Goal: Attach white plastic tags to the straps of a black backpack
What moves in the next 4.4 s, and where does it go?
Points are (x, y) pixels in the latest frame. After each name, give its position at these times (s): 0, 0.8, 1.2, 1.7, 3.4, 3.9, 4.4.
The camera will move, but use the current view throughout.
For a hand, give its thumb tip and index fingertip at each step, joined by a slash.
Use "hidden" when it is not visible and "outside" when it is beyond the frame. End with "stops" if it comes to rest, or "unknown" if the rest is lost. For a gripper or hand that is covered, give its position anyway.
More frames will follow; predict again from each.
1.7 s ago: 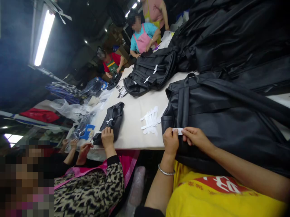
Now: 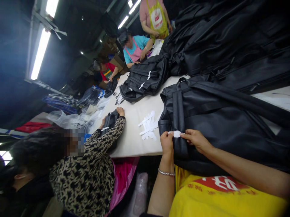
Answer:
black backpack: (217, 125) (217, 125) (211, 126) (225, 126) hidden hidden (231, 126)
white plastic tag: (177, 134) (163, 130) (174, 133) stops
left hand: (172, 132)/(172, 136) (166, 131)/(164, 130) (204, 135)/(202, 128) outside unknown
right hand: (179, 133)/(186, 137) (236, 115)/(232, 109) (289, 121)/outside outside unknown

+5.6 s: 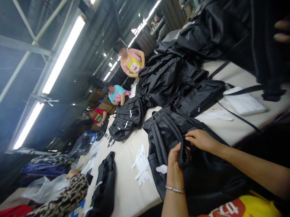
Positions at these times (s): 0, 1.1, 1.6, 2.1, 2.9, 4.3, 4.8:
black backpack: (193, 160) (192, 159) (190, 159) (190, 157) (190, 154) (190, 154) (189, 152)
left hand: (180, 142)/(186, 146) (189, 142)/(196, 144) (188, 144)/(192, 145) (185, 143)/(191, 148) (185, 142)/(190, 149) (186, 144)/(188, 148) unknown
right hand: (186, 137)/(184, 140) (207, 159)/(213, 163) (202, 146)/(199, 145) (194, 144)/(188, 144) (194, 144)/(190, 145) (191, 141)/(189, 141) unknown

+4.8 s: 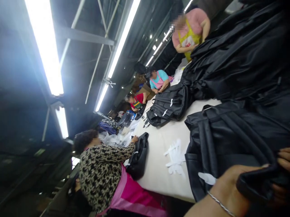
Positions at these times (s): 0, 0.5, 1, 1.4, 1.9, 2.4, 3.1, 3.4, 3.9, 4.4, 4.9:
black backpack: (286, 187) (280, 183) (272, 186) (276, 190) (279, 191) (280, 189) (266, 181) (261, 181) (260, 181) (257, 177) (263, 179)

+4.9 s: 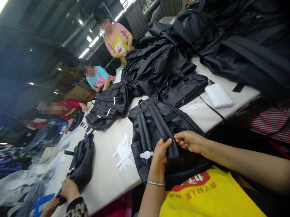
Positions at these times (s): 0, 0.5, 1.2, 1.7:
white plastic tag: (187, 146) (170, 143) (169, 145) (171, 142)
left hand: (173, 139)/(173, 137) (173, 140)/(161, 137) (173, 144)/(171, 143) (173, 144)/(171, 143)

